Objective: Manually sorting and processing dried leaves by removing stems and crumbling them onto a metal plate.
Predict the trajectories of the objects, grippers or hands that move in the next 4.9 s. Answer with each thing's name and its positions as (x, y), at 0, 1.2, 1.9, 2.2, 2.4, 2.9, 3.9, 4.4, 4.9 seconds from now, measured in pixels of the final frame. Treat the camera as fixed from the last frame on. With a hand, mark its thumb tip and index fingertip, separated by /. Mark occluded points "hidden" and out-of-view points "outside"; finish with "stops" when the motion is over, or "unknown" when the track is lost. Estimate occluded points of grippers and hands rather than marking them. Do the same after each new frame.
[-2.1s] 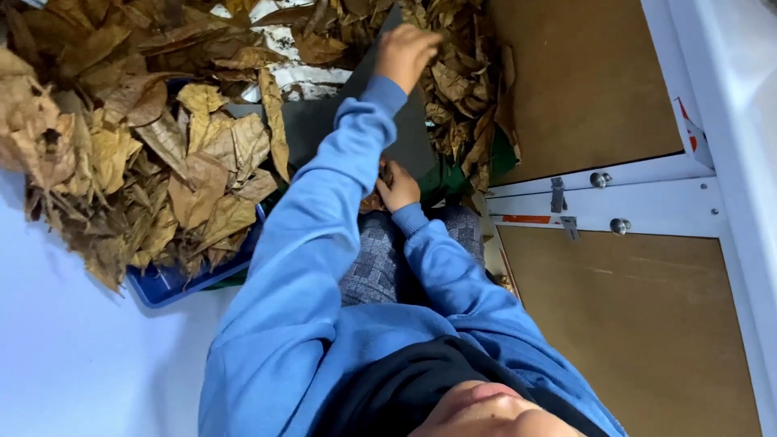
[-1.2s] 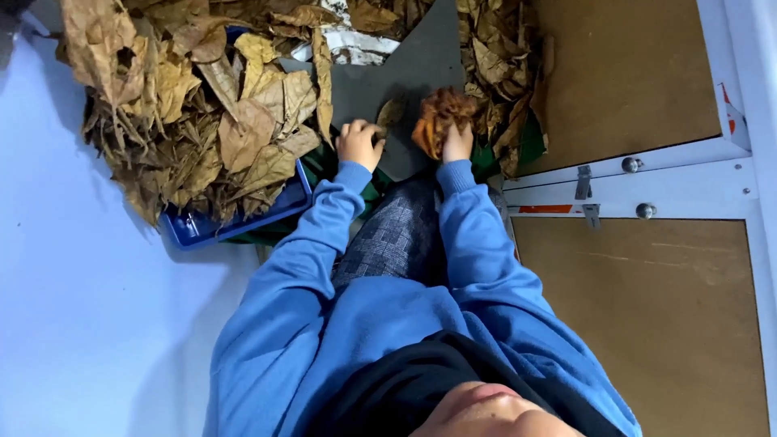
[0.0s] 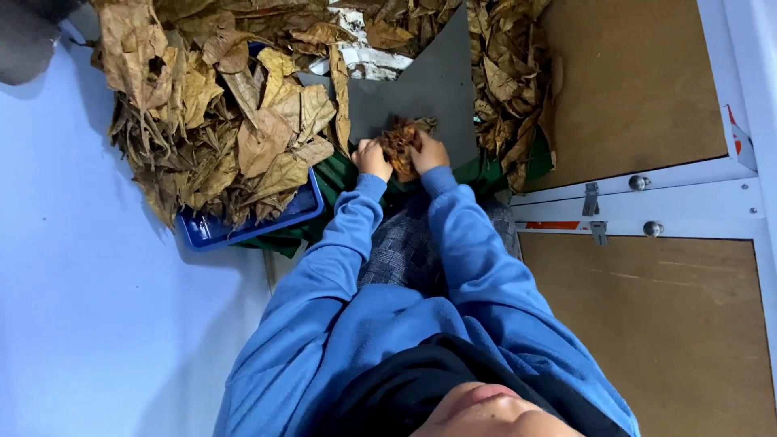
crumpled brown-orange rag: (401, 143) (434, 133) (428, 135) (405, 144) (430, 136) (401, 149) (412, 147) (427, 135) (430, 141)
small olive-brown dried leaf: (420, 126) (407, 146) (424, 134) (431, 129) (408, 147) (433, 130) (438, 131) (423, 140) (408, 150)
left hand: (387, 157)/(388, 147) (400, 157)/(394, 149) (396, 156)/(399, 150) (391, 155)/(390, 148) (400, 150)/(398, 152) (388, 157)/(388, 158) (399, 158)/(394, 165) (405, 150)/(399, 156) (405, 151)/(400, 155)
right hand: (410, 145)/(416, 132) (445, 129)/(459, 117) (440, 135)/(449, 123) (415, 147)/(423, 134) (440, 140)/(452, 125) (408, 147)/(418, 133) (422, 148)/(430, 134) (437, 132)/(449, 119) (441, 146)/(452, 129)

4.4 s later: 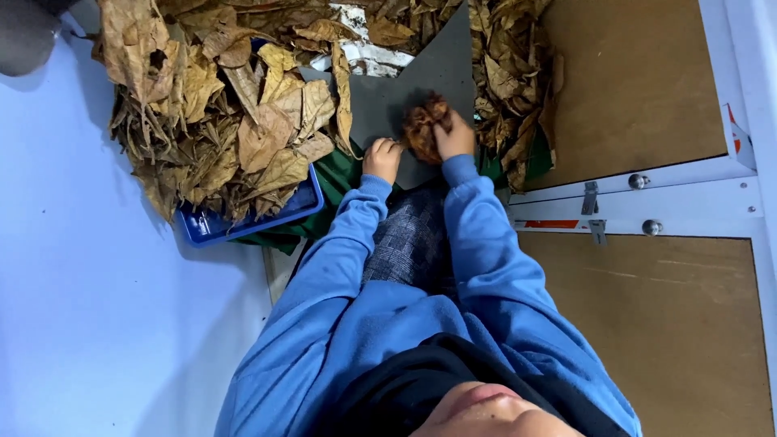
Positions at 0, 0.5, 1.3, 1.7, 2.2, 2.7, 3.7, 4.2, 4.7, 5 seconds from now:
crumpled brown-orange rag: (425, 129) (428, 135) (420, 138) (449, 133) (423, 142) (424, 144) (422, 162) (424, 163) (465, 137) (406, 142)
small olive-brown dried leaf: (422, 133) (406, 143) (402, 122) (399, 109) (264, 94) hidden hidden hidden hidden hidden
short tan dried leaf: hidden hidden hidden hidden hidden hidden hidden (358, 12) (411, 117) (412, 125)
left hand: (403, 143)/(397, 149) (404, 144)/(398, 148) (401, 143)/(397, 147) (386, 127)/(381, 132) (249, 119)/(244, 122) (354, 62)/(347, 46) (382, 0)/outside (366, 10)/(370, 6) (397, 133)/(396, 129) (396, 152)/(394, 145)
right hand: (436, 126)/(447, 112) (439, 140)/(450, 124) (433, 141)/(444, 130) (456, 132)/(472, 125) (432, 141)/(448, 131) (433, 150)/(448, 134) (432, 168)/(445, 151) (433, 167)/(448, 152) (468, 133)/(479, 129) (415, 143)/(427, 125)

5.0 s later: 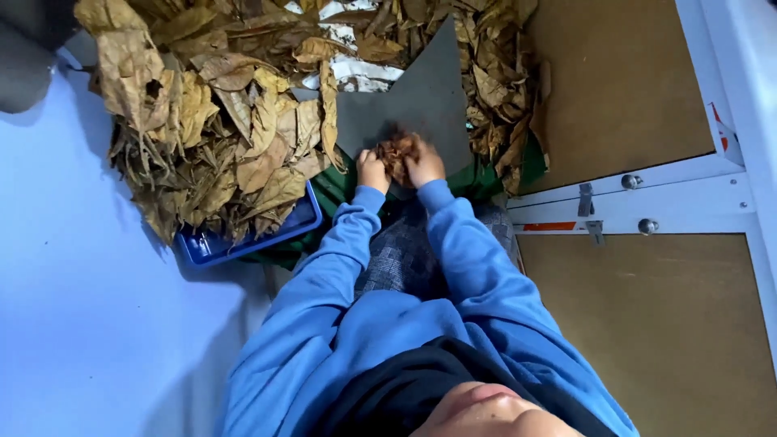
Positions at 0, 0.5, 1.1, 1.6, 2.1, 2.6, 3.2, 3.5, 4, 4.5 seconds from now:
crumpled brown-orange rag: (397, 155) (430, 144) (406, 147) (411, 135) (411, 146) (402, 137) (427, 139) (400, 145) (445, 139) (399, 133)
short tan dried leaf: (402, 138) (404, 151) hidden hidden hidden hidden (404, 144) (406, 144) (408, 144) (377, 150)
left hand: (388, 166)/(386, 159) (391, 163)/(391, 161) (393, 156)/(393, 153) (392, 153)/(390, 150) (392, 152)/(392, 148) (392, 155)/(389, 152) (393, 155)/(394, 150) (390, 157)/(389, 152) (396, 149)/(392, 148) (378, 151)/(373, 147)
right hand: (407, 156)/(417, 138) (441, 147)/(454, 132) (416, 150)/(424, 133) (421, 134)/(433, 116) (420, 150)/(430, 133) (413, 136)/(424, 120) (435, 143)/(447, 129) (409, 143)/(419, 128) (454, 140)/(468, 129) (408, 134)/(421, 118)

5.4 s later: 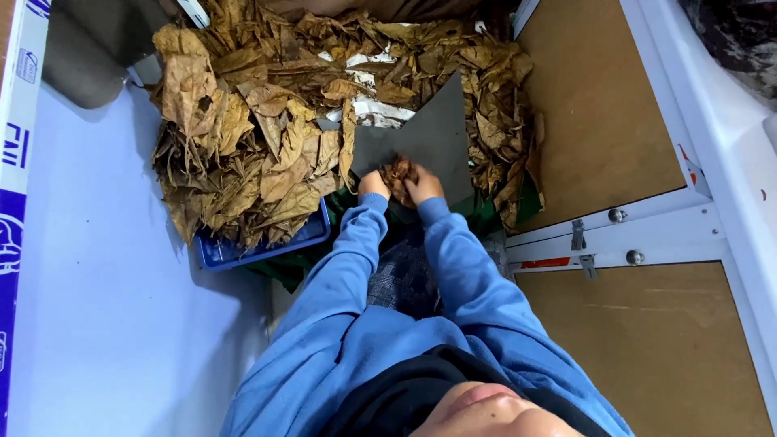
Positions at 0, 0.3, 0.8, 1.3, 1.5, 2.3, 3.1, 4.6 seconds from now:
crumpled brown-orange rag: (398, 178) (431, 177) (401, 176) (433, 181) (432, 181) (428, 182) (432, 185) (435, 183)
short tan dried leaf: (400, 177) (404, 176) (406, 173) (407, 170) (364, 149) (282, 173) hidden hidden
left hand: (384, 182)/(380, 180) (388, 178)/(384, 178) (388, 183)/(382, 178) (392, 180)/(390, 179) (342, 161)/(342, 162) (258, 179)/(256, 181) (317, 67)/(304, 51) outside
right hand: (407, 179)/(416, 164) (437, 181)/(448, 171) (410, 176)/(422, 162) (437, 182)/(452, 173) (439, 184)/(454, 173) (435, 183)/(451, 171) (440, 190)/(454, 176) (443, 186)/(455, 176)

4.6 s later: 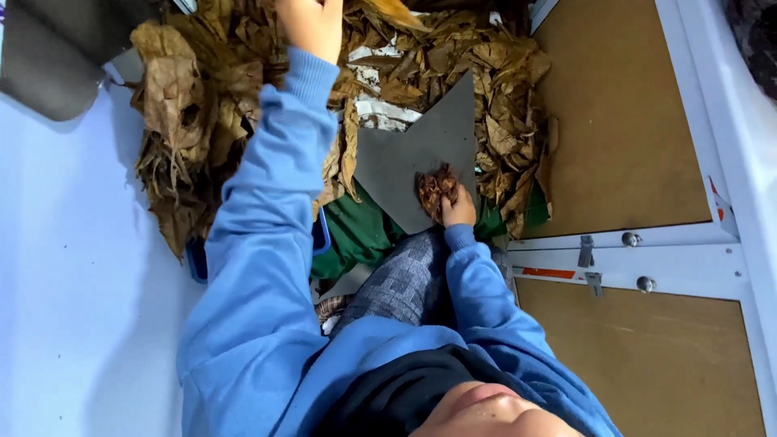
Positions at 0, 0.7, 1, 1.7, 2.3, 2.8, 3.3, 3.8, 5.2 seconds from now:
crumpled brown-orange rag: (436, 192) (491, 193) (477, 196) (405, 187) (444, 185) (389, 196) (447, 184) (395, 197) (393, 202)
long narrow golden dried leaf: (391, 11) (413, 163) (413, 164) (434, 173) (409, 197) (438, 181) (412, 195) (440, 187) (428, 177)
left hand: outside (419, 148)/(416, 140) (419, 172)/(414, 154) (392, 208)/(387, 193) (382, 219)/(390, 209) (381, 206)/(383, 204) (390, 204)/(393, 202) (383, 207)/(384, 202) (376, 201)/(372, 194)
right hand: (444, 196)/(457, 184) (497, 191)/(508, 189) (486, 198)/(495, 191) (414, 189)/(427, 174) (453, 188)/(465, 175) (401, 197)/(410, 180) (456, 186)/(470, 175) (403, 201)/(411, 185) (402, 201)/(408, 186)

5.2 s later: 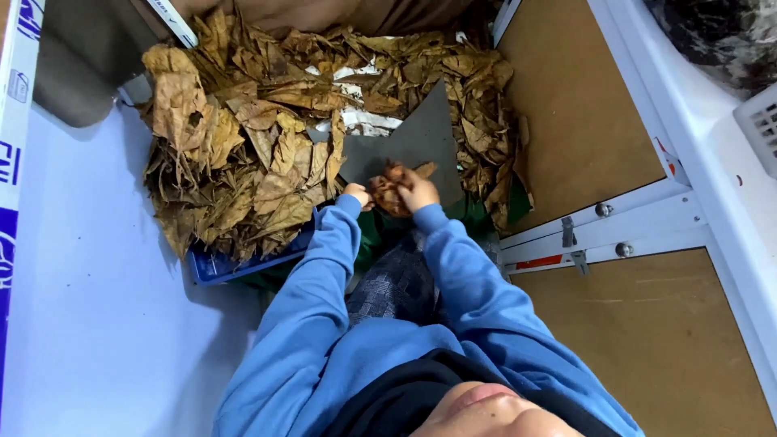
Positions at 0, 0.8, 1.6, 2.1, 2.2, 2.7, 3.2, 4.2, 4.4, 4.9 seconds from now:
crumpled brown-orange rag: (391, 191) (422, 179) (423, 177) (385, 192) (388, 199) (426, 172) (390, 198) (396, 190) stops
long narrow golden dried leaf: (422, 171) (393, 187) (395, 187) (422, 171) (419, 172) (398, 184) (420, 170) (244, 108) (257, 109) (260, 109)
left hand: (374, 196)/(370, 191) (370, 195)/(368, 193) (373, 195)/(367, 191) (368, 188)/(363, 189) (366, 188)/(363, 189) (374, 194)/(367, 188) (370, 186)/(365, 187) (234, 144)/(238, 141) (238, 139)/(241, 139) (241, 148)/(241, 149)
right hand: (399, 188)/(404, 175) (430, 179)/(440, 174) (433, 176)/(443, 164) (396, 188)/(401, 172) (393, 198)/(399, 185) (439, 169)/(446, 163) (397, 197)/(403, 184) (408, 188)/(416, 179) stops

